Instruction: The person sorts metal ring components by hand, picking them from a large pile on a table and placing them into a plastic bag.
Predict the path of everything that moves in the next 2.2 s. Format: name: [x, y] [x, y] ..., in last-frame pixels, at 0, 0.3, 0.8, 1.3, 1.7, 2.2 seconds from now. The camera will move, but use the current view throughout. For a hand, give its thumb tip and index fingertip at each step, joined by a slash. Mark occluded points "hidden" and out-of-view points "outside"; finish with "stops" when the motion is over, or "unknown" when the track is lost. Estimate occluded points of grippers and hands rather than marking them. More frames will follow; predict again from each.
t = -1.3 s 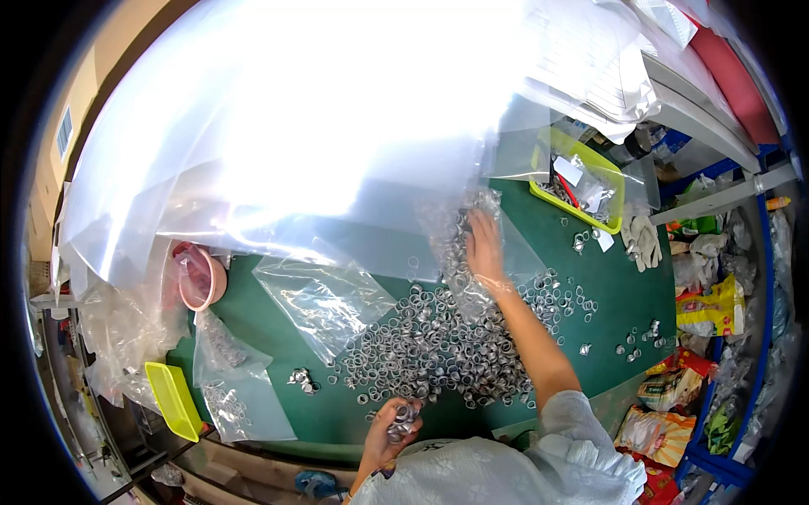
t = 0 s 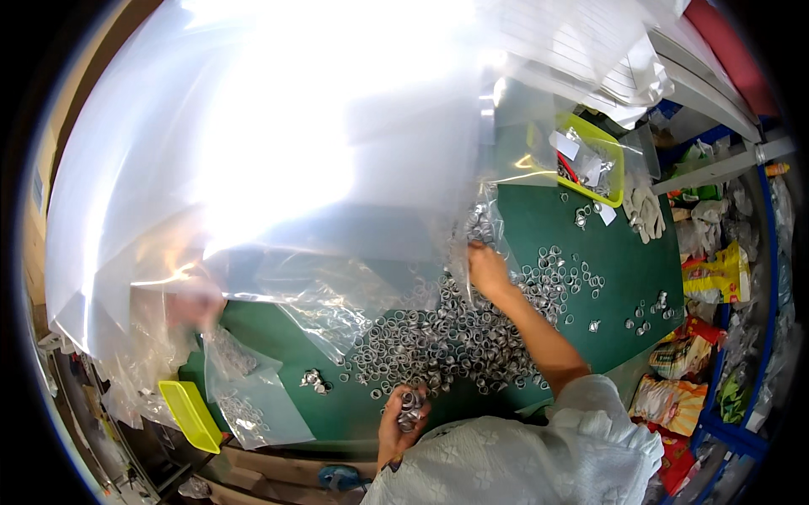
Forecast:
clear plastic bag of metal rings: [478, 240] [462, 245] [462, 237] [463, 229] stops
small bunch of metal rings: hidden hidden hidden [393, 297] [380, 206] [370, 127]
left hand: [392, 400]/[405, 391] [389, 402]/[401, 393] [389, 408]/[403, 399] [388, 398]/[400, 388] [387, 417]/[395, 406] [390, 415]/[396, 405]
right hand: [471, 260]/[467, 252] [468, 236]/[463, 231] [396, 173]/[398, 163] [393, 294]/[381, 293] [330, 193]/[335, 180] [365, 145]/[370, 135]

